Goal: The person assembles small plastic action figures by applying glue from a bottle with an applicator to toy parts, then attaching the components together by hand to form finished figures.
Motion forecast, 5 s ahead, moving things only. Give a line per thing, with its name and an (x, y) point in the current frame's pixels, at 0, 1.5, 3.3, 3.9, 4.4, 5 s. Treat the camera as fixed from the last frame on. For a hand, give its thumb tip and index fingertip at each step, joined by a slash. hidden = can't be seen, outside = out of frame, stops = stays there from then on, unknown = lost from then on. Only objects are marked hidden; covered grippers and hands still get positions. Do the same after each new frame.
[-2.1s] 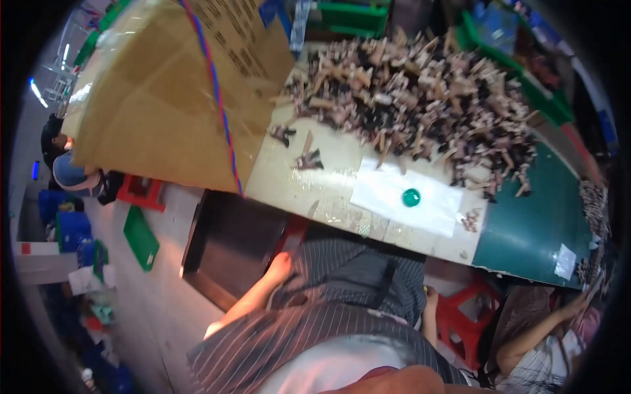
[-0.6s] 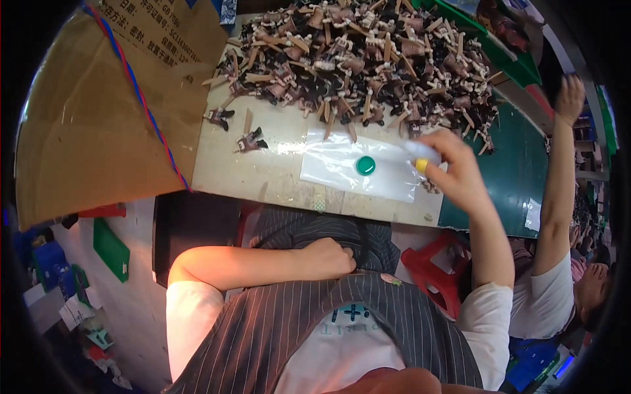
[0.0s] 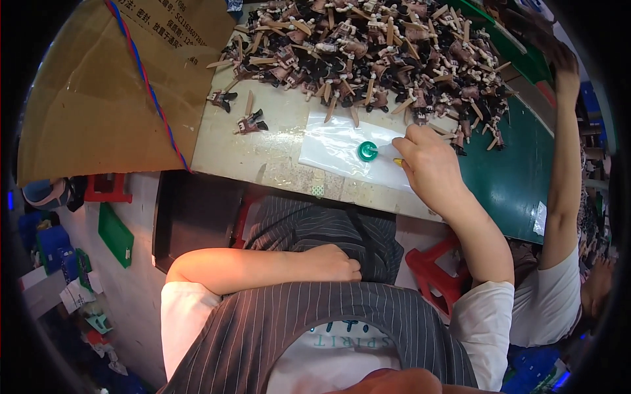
brown toy figure with black boots: (251, 123) (251, 123) (251, 123) (251, 123) (251, 123) (262, 158)
left hand: (345, 281)/(345, 276) (269, 236)/(270, 238) (240, 286)/(236, 279) (224, 303)/(221, 296) (245, 159)/(248, 136) (262, 162)/(258, 146)

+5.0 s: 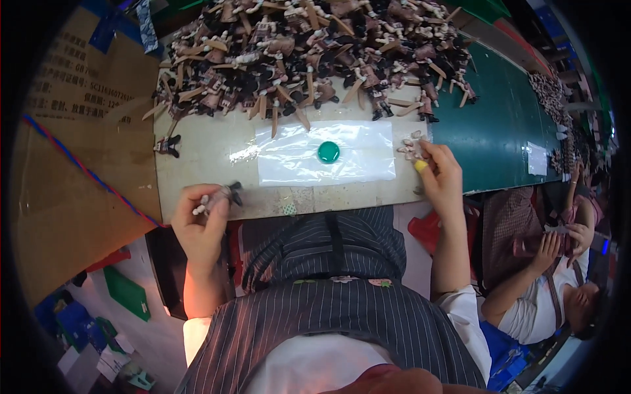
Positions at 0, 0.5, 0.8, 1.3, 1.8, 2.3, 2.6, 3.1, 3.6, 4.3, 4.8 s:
brown toy figure with black boots: (219, 198) (301, 212) (299, 207) (287, 201) (288, 201) (287, 198) (296, 195) (311, 214) (306, 220) (203, 247) (273, 241)
tiny beige toy part: (420, 144) (420, 170) (356, 163) (343, 153) (341, 154) (337, 155) (330, 185) (324, 208) (319, 216) hidden hidden
left hand: (221, 200)/(212, 186) (310, 220)/(308, 198) (307, 214)/(295, 198) (300, 208)/(288, 193) (301, 208)/(291, 193) (297, 205)/(287, 188) (303, 207)/(298, 186) (320, 223)/(314, 199) (314, 227)/(310, 207) (209, 250)/(203, 243) (273, 250)/(269, 241)
right hand: (425, 164)/(421, 149) (421, 176)/(423, 168) (368, 170)/(360, 162) (363, 164)/(347, 151) (361, 165)/(345, 151) (358, 166)/(343, 151) (344, 187)/(333, 177) (339, 215)/(329, 205) (330, 225)/(323, 216) (399, 187)/(400, 174) (319, 236)/(312, 224)

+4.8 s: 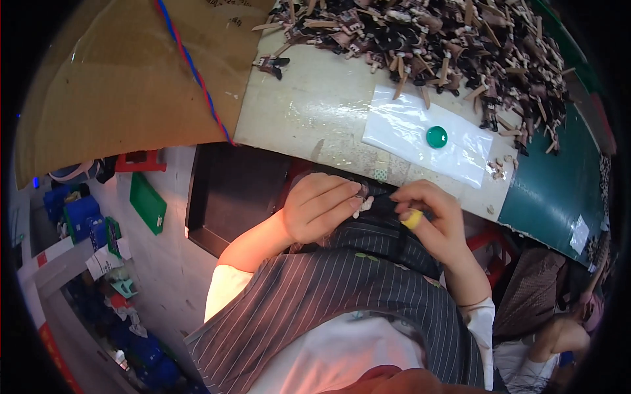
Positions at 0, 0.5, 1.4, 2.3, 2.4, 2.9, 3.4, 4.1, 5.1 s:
brown toy figure with black boots: (363, 199) (377, 229) hidden hidden hidden (261, 179) stops
brown toy figure with black boots: (270, 65) (270, 65) (270, 65) (299, 97) (301, 102) (389, 154) (408, 179) (406, 199) (406, 221)
tiny beige toy part: hidden hidden (500, 182) (446, 145) (444, 146) (451, 154) (416, 178) (411, 201) hidden
left hand: (351, 208)/(357, 197) (369, 227)/(375, 217) (294, 84)/(279, 63) (310, 108)/(287, 86) (314, 109)/(294, 89) (367, 140)/(387, 137) (397, 189)/(400, 166) (400, 211)/(409, 190) (392, 223)/(406, 210)
right hand: (403, 213)/(401, 199) (378, 224)/(379, 231) (502, 196)/(504, 188) (457, 162)/(453, 147) (456, 163)/(452, 146) (459, 168)/(458, 150) (428, 191)/(424, 172) (420, 221)/(417, 197) (410, 217)/(389, 201)

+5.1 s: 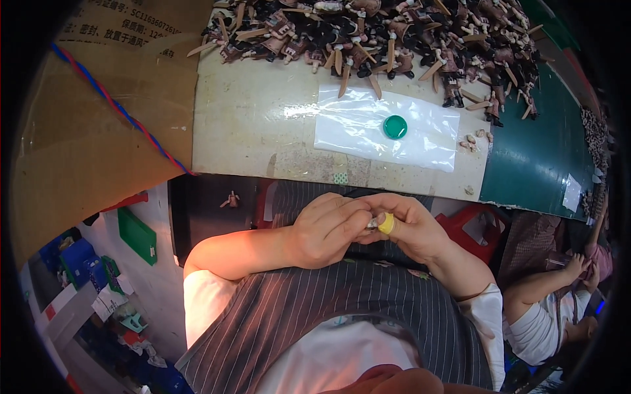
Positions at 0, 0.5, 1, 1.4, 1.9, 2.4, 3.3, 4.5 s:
brown toy figure with black boots: (372, 223) (216, 197) hidden hidden hidden hidden (235, 183) (235, 183)
brown toy figure with black boots: hidden hidden hidden (345, 23) (256, 104) (264, 116) (335, 160) (380, 182)
tiny beige toy part: hidden hidden hidden hidden (459, 157) (457, 161) (403, 133) (386, 185)
left hand: (360, 225)/(368, 212) (219, 198)/(216, 193) (300, 155)/(294, 140) (327, 29)/(336, 15) (241, 111)/(242, 95) (271, 123)/(256, 105) (334, 166)/(341, 149) (369, 193)/(378, 170)
right hand: (376, 216)/(354, 202) (483, 160)/(486, 147) (470, 163)/(473, 161) (483, 170)/(483, 157) (470, 170)/(469, 159) (465, 172)/(465, 161) (421, 147)/(412, 134) (402, 197)/(394, 182)

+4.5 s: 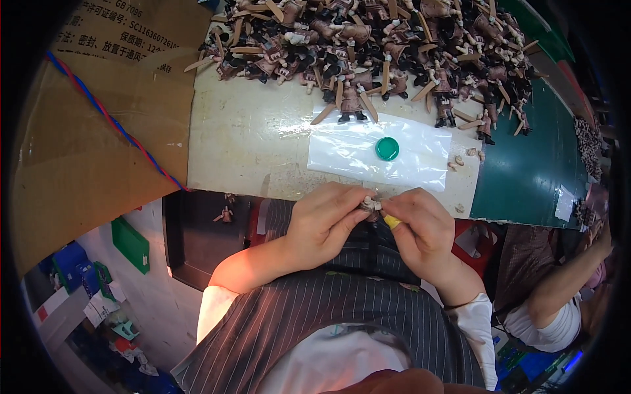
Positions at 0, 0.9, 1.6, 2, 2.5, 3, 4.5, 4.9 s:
brown toy figure with black boots: (371, 207) (367, 235) (206, 213) (204, 213) (201, 212) stops
brown toy figure with black boots: hidden hidden hidden hidden (347, 63) (296, 175) (365, 211) (363, 227)
tiny beige toy part: (378, 206) (368, 232) hidden hidden hidden hidden hidden hidden
tiny beige toy part: hidden hidden hidden (460, 155) (426, 173) (393, 153) (371, 212) (367, 227)
left hand: (361, 213)/(370, 191) (359, 233)/(362, 218) (204, 212)/(199, 208) (263, 188)/(255, 177) (336, 66)/(335, 50) (246, 160)/(298, 156) (362, 220)/(369, 195) (357, 230)/(362, 208)
right hand: (393, 217)/(385, 203) (375, 236)/(376, 228) (471, 176)/(472, 164) (465, 170)/(463, 154) (435, 182)/(435, 172) (410, 170)/(401, 153) (383, 223)/(376, 209) (375, 235)/(371, 224)

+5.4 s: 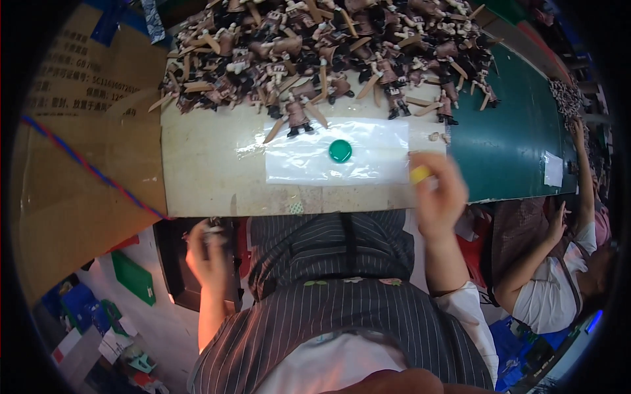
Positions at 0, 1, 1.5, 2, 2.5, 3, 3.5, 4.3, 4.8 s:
brown toy figure with black boots: (213, 230) (204, 234) (199, 236) (199, 236) (199, 236) (199, 236) (199, 236) hidden hidden
brown toy figure with black boots: (297, 114) (299, 122) (284, 187) (330, 196) (338, 204) (332, 215) (251, 223) (195, 240) hidden
tiny beige toy part: hidden (374, 158) (353, 154) (346, 187) (346, 203) (339, 216) hidden hidden hidden
tiny beige toy part: hidden hidden hidden (417, 154) (417, 154) (417, 154) (417, 154) (426, 147) (378, 157)
left hand: (216, 235)/(209, 222) (302, 126)/(284, 115) (289, 194)/(282, 167) (325, 204)/(328, 176) (336, 213)/(340, 189) (329, 221)/(329, 200) (259, 228)/(256, 214) (200, 237)/(190, 230) (304, 98)/(283, 80)
right hand: (412, 176)/(413, 164) (388, 166)/(383, 157) (371, 163)/(362, 153) (362, 195)/(354, 185) (358, 213)/(352, 204) (348, 224)/(343, 216) (365, 208)/(362, 196) (435, 159)/(432, 145) (395, 167)/(389, 155)

